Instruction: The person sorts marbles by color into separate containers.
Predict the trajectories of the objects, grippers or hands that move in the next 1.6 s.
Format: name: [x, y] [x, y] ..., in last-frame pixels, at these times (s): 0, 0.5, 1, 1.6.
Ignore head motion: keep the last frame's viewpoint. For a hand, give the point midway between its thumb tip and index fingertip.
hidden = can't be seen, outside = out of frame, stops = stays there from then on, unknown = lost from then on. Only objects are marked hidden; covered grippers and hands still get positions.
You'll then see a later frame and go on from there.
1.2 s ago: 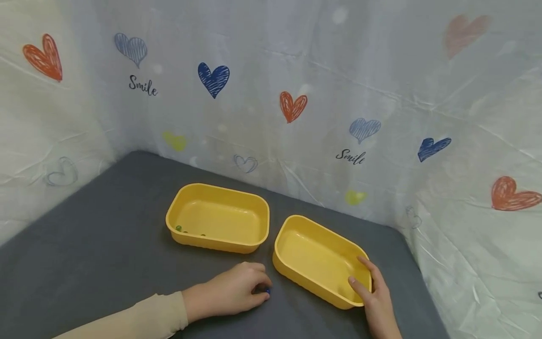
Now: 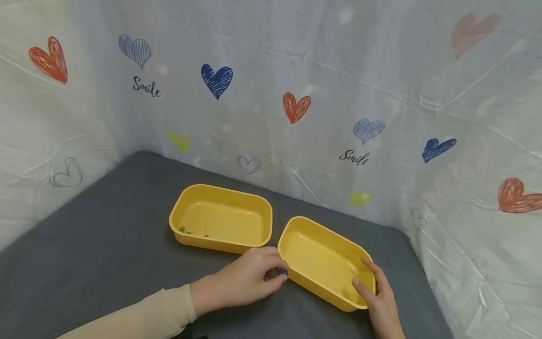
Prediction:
blue marble: [285, 273] [305, 247] [316, 240] [311, 244]
left hand: [287, 279] [305, 253] [317, 243] [313, 246]

